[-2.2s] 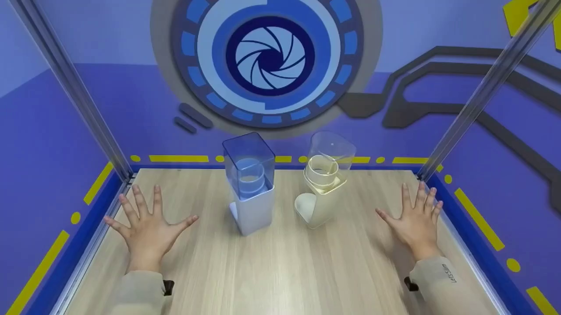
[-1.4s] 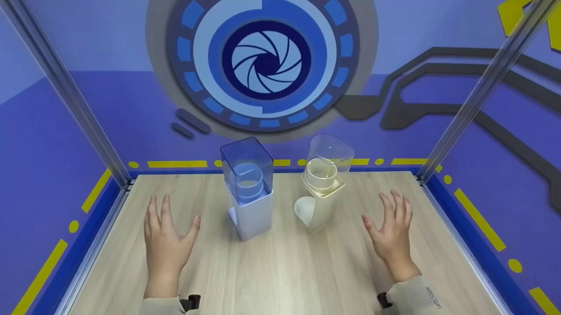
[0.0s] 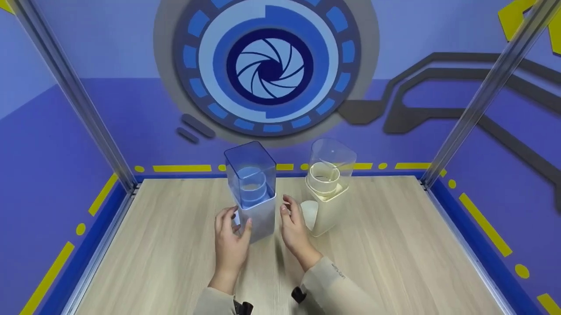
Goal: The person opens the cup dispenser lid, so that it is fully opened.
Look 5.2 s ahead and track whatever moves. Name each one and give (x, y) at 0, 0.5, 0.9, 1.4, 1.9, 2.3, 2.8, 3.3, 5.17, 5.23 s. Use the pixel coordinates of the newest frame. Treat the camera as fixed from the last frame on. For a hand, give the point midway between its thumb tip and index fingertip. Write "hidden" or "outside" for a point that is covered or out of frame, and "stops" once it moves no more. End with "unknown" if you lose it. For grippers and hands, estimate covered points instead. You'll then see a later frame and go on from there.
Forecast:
light blue cup dispenser body: (256, 217) (257, 215) (254, 218) (250, 224) (252, 227) (253, 228) (254, 228) (258, 228) hidden hidden
transparent blue dispenser lid: (251, 172) (252, 173) (252, 176) (249, 183) (251, 188) (251, 189) (252, 189) stops
left hand: (247, 217) (248, 217) (244, 218) (235, 218) (233, 219) (237, 222) (249, 219) (247, 218) unknown
right hand: (286, 204) (275, 206) (273, 217) (268, 227) (263, 236) (283, 210) (277, 207) (278, 217) (265, 189) (265, 189)

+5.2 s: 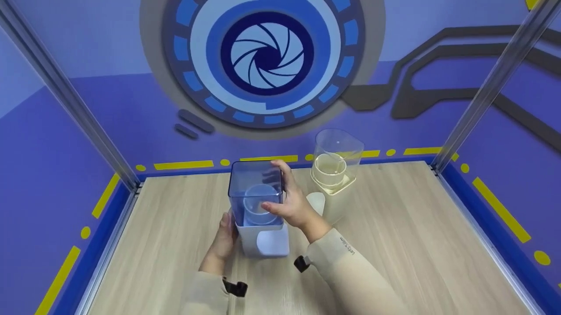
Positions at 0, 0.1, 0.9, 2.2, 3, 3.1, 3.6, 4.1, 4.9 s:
transparent blue dispenser lid: (257, 190) (257, 190) (256, 191) (255, 189) (261, 173) (263, 167) (266, 145) (262, 151) (262, 160)
right hand: (268, 185) (268, 185) (270, 184) (270, 182) (279, 168) (281, 162) (285, 143) (280, 150) (277, 162)

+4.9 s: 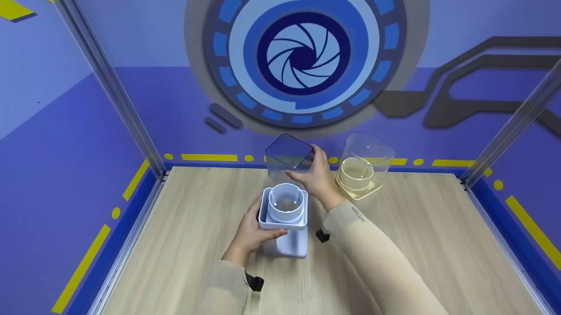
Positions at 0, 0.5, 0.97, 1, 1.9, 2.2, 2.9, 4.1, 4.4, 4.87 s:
transparent blue dispenser lid: (288, 159) (287, 172) (291, 175) stops
cream cup dispenser body: (357, 198) (357, 198) (357, 198) (357, 198) (357, 198) (357, 198) (357, 198) (357, 198) (357, 198) (371, 200)
left hand: (281, 213) (281, 214) (281, 214) (281, 214) (279, 213) (274, 209) (306, 221) (352, 211) (350, 204) (355, 202)
right hand: (302, 162) (301, 174) (308, 180) (308, 180) (315, 205) (323, 208) (357, 210) (388, 196) (385, 194) (380, 193)

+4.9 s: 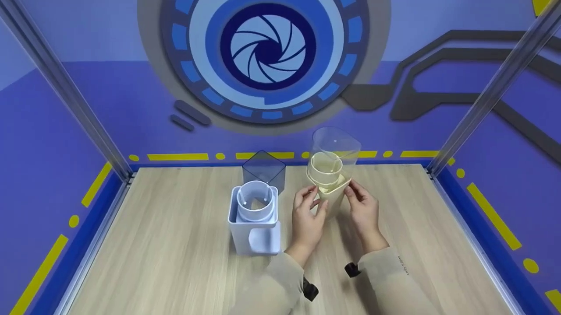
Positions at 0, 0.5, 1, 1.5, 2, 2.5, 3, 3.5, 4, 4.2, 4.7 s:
cream cup dispenser body: (329, 196) (330, 197) (330, 199) (331, 201) (330, 207) (331, 210) (332, 210) (331, 210) (332, 212) (332, 213) (332, 217)
clear dispenser lid: (334, 155) (335, 157) (336, 158) (340, 160) (342, 167) (342, 170) (343, 171) (343, 169) (343, 172) (343, 173) (344, 179)
left hand: (326, 196) (326, 197) (324, 199) (319, 197) (313, 193) (313, 193) (321, 204) (327, 207) (326, 206) (324, 208) (322, 210)
right hand: (350, 186) (350, 187) (352, 193) (352, 202) (344, 214) (341, 220) (359, 195) (345, 192) (343, 201) (342, 203) (341, 210)

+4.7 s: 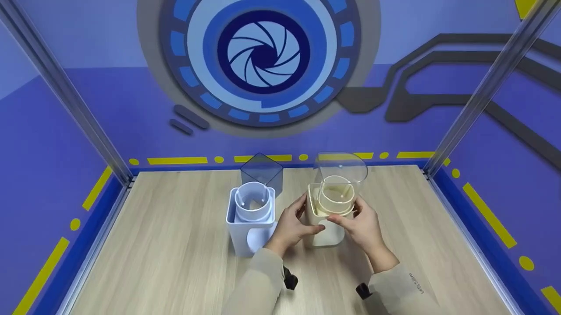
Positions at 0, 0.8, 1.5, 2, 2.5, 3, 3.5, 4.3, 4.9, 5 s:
right hand: (337, 210) (351, 172) stops

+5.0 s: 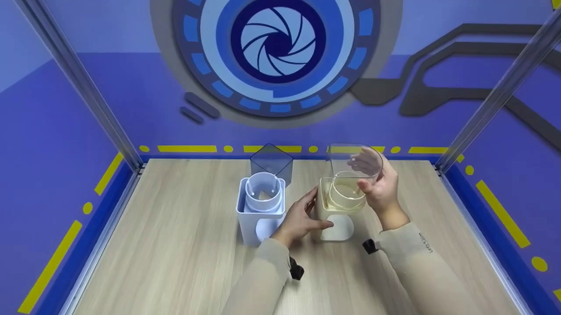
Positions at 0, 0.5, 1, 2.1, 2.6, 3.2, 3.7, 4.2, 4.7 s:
clear dispenser lid: (354, 170) (371, 158) (391, 153) (397, 150) (391, 158) (385, 163) (382, 168) (378, 174) (379, 174)
right hand: (362, 166) (386, 152) (407, 146) (411, 150) (405, 159) (398, 167) (391, 171) (387, 178) (387, 182)

